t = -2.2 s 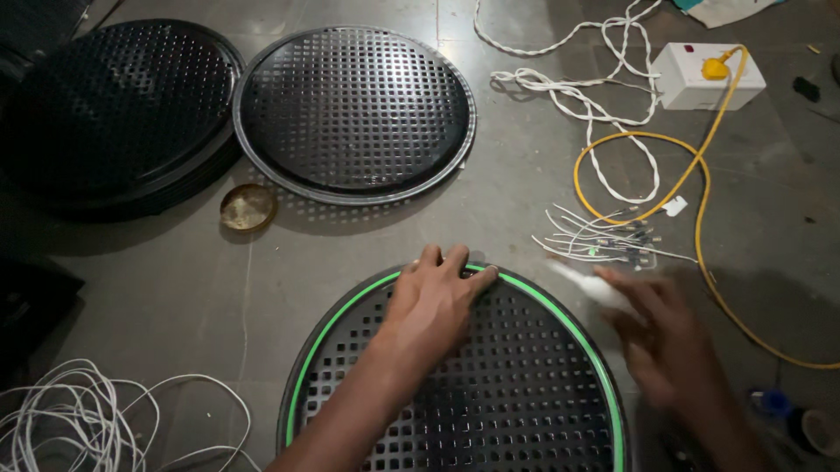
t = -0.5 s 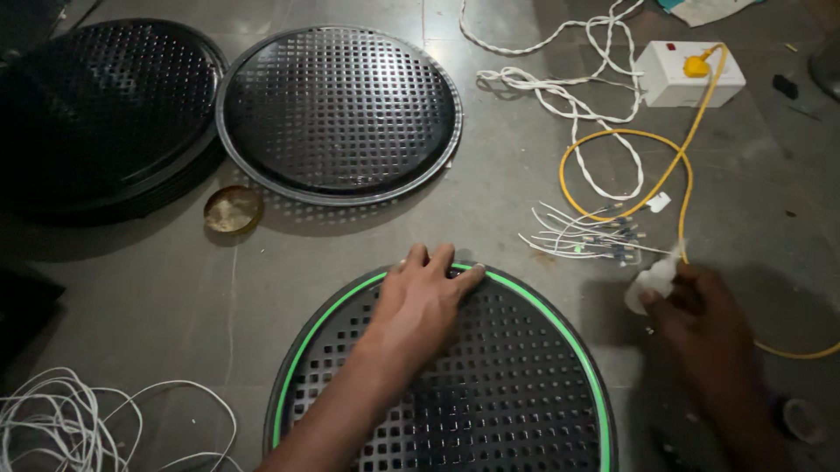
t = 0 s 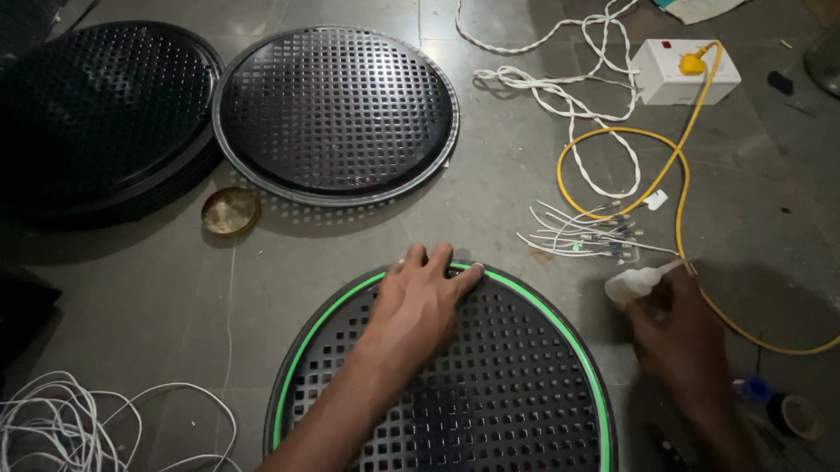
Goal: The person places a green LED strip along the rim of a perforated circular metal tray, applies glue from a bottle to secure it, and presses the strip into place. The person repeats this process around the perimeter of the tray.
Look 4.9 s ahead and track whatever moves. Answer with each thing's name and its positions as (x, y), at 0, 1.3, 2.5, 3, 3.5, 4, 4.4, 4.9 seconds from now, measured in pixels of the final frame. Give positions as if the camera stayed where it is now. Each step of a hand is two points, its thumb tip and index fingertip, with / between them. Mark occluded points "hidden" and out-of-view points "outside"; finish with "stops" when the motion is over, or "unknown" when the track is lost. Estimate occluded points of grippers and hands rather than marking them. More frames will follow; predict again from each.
right hand: (622, 296)/(648, 288) (543, 318)/(519, 287) (553, 319)/(525, 288) (540, 309)/(514, 280) (532, 301)/(510, 283) (532, 305)/(508, 283) stops

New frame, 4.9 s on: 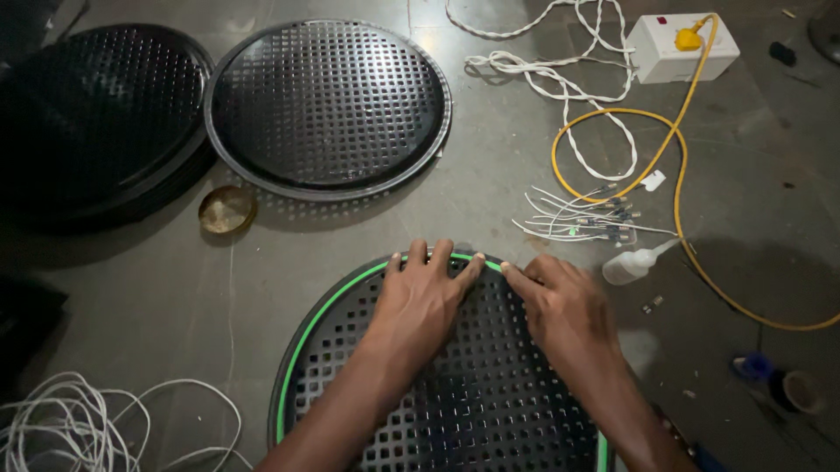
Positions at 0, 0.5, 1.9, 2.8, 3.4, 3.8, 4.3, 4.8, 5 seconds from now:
small white glue bottle: (629, 266) (629, 266) (629, 266) (629, 266) (629, 266) (629, 266) (637, 257) (580, 264) (565, 268)
black perforated round tray: (442, 392) (440, 387) (452, 391) (457, 383) stops
left hand: (444, 296)/(478, 254) (442, 300)/(478, 254) (436, 337)/(400, 252) (381, 295)/(362, 252) (461, 300)/(462, 249) stops
right hand: (528, 292)/(502, 268) (531, 292)/(503, 269) (560, 385)/(621, 408) (550, 290)/(523, 261) (554, 303)/(522, 266) (608, 302)/(635, 312) (626, 266)/(631, 254) (620, 300)/(593, 252) (618, 316)/(575, 257)

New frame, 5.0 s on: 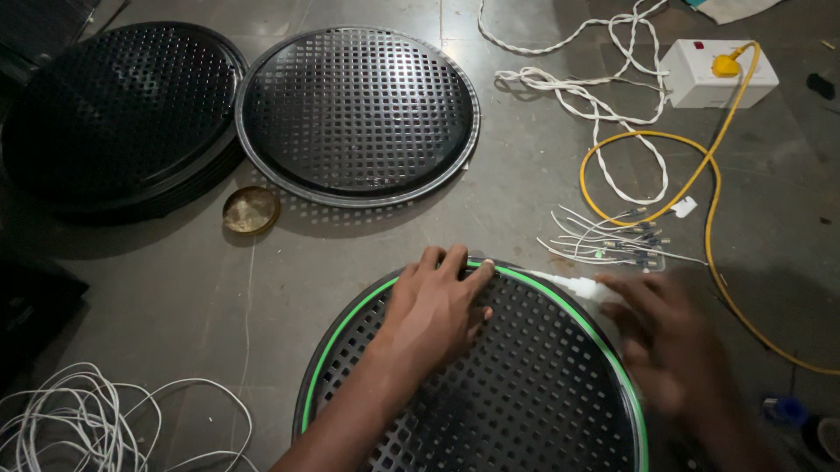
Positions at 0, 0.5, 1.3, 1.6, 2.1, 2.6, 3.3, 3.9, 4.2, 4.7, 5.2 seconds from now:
small white glue bottle: (595, 291) (579, 290) (606, 285) (676, 280) (659, 288) stops
black perforated round tray: (470, 399) (470, 400) (469, 401) (468, 402) (466, 402) (465, 401) (452, 395) (460, 414) stops
green LED strip: (517, 275) (516, 275) (517, 276) (519, 276) (521, 276) (521, 276) (502, 261) (491, 286) (493, 287) (499, 288) (506, 292)
left hand: (486, 315)/(488, 265) (487, 316)/(488, 266) (486, 315)/(488, 265) (487, 314)/(490, 264) (487, 315)/(490, 266) (485, 317)/(488, 262) (467, 324)/(438, 245) (443, 352)/(404, 292) (452, 319)/(448, 285) (448, 312)/(469, 284) (454, 334)/(474, 289)
right hand: (643, 342)/(602, 279) (614, 342)/(590, 275) (636, 323)/(612, 273) (676, 293)/(697, 269) (655, 295)/(669, 280) (618, 359)/(644, 366) (545, 369)/(604, 347) (536, 342)/(551, 296) (553, 315)/(527, 292) (561, 325)/(526, 297) (624, 317)/(639, 329)

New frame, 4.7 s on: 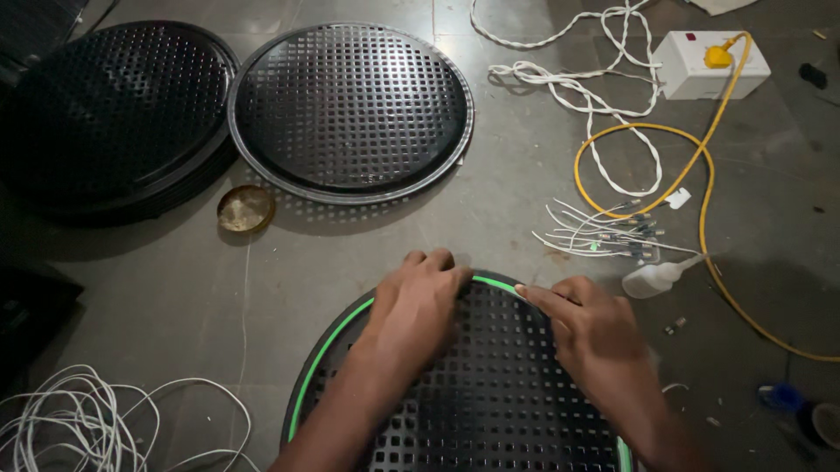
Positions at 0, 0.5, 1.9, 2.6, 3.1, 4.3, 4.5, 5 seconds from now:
small white glue bottle: (651, 278) (651, 278) (581, 309) (576, 305) (665, 275) (643, 281) stops
black perforated round tray: (455, 408) (456, 409) (455, 409) (456, 410) (454, 408) (455, 410) (452, 409) (422, 408)
green LED strip: (495, 282) (502, 286) (500, 284) (500, 284) (503, 286) (505, 285) (501, 284) (468, 275)
left hand: (445, 306)/(466, 278) (451, 328)/(470, 283) (451, 312)/(475, 283) (451, 313)/(474, 281) (448, 314)/(476, 282) (483, 346)/(477, 269) (481, 344)/(472, 272) (426, 328)/(399, 259)
right hand: (557, 317)/(522, 290) (620, 308)/(634, 319) (573, 325)/(586, 289) (590, 333)/(584, 289) (654, 286)/(676, 266) (599, 445)/(626, 433) (575, 462)/(601, 428) (528, 409)/(598, 382)

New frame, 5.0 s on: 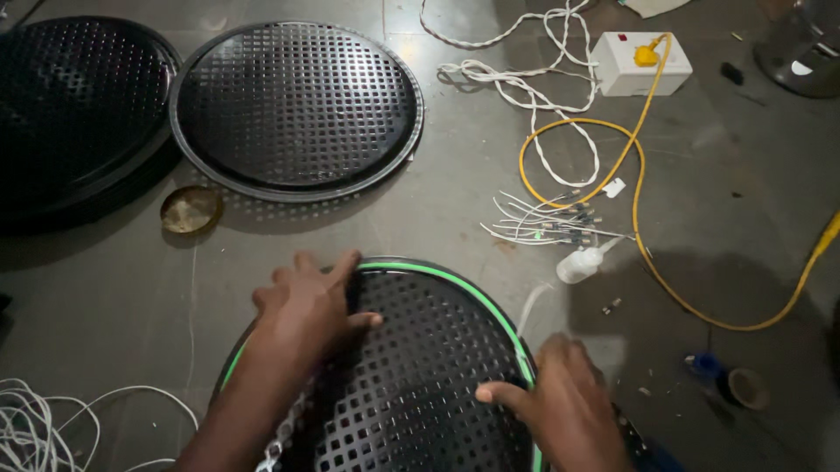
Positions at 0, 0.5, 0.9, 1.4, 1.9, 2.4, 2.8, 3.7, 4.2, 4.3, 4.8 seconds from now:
black perforated round tray: (378, 400) (424, 408) (423, 402) (421, 397) (428, 390) (429, 384) (430, 387) (428, 394) stops
green LED strip: (420, 267) (434, 270) (417, 268) (404, 270) (369, 282) (355, 292) (354, 293) (352, 293) (349, 294) (349, 293) (355, 288)
left hand: (380, 321)/(353, 255) (361, 346)/(301, 297) (305, 318)/(313, 310) (303, 312)/(308, 305) (308, 292)/(314, 293) (314, 287)/(318, 288) (314, 284)/(318, 284) (313, 294)/(313, 288) (310, 303)/(310, 297) (309, 308)/(311, 299) (320, 306)/(318, 295)
right hand: (480, 394)/(546, 363) (478, 336)/(518, 285) (482, 333)/(511, 296) (472, 321)/(494, 290) (401, 301)/(388, 280) (401, 298)/(373, 277) (396, 299)/(369, 278) (390, 299)/(368, 279) (397, 303)/(370, 282) (393, 300)/(370, 280) (393, 293)/(373, 277)

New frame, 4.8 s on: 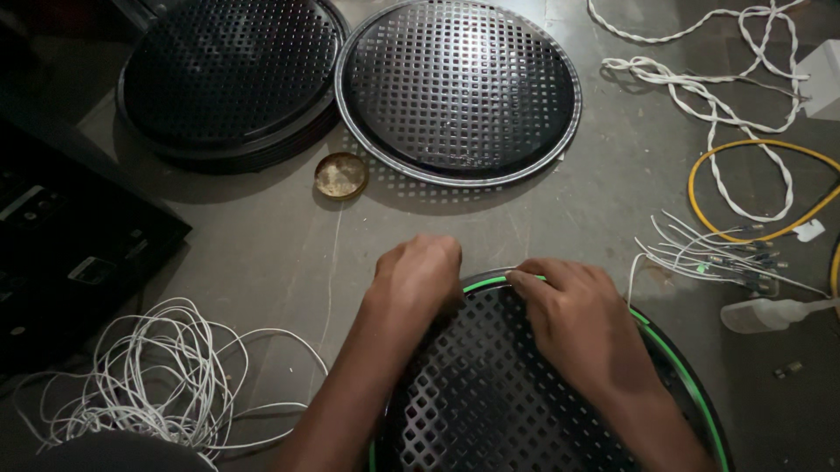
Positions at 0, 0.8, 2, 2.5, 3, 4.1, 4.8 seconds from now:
small white glue bottle: (760, 315) (760, 315) (760, 315) (760, 315) (755, 312) (618, 303) (656, 283)
green LED strip: (487, 282) (493, 278) (514, 279) (526, 278) (549, 279) (539, 278) (546, 279)
left hand: (445, 291)/(442, 279) (447, 287)/(446, 274) (493, 269)/(501, 268) (495, 277)/(499, 283) (488, 283)/(499, 282) (493, 281)/(502, 282) (486, 290)/(499, 282)
right hand: (532, 296)/(513, 275) (545, 292)/(526, 270) (556, 281)/(535, 273) (560, 289)/(538, 268) (737, 336)/(782, 355) (628, 319)/(629, 283) (665, 300)/(651, 278)

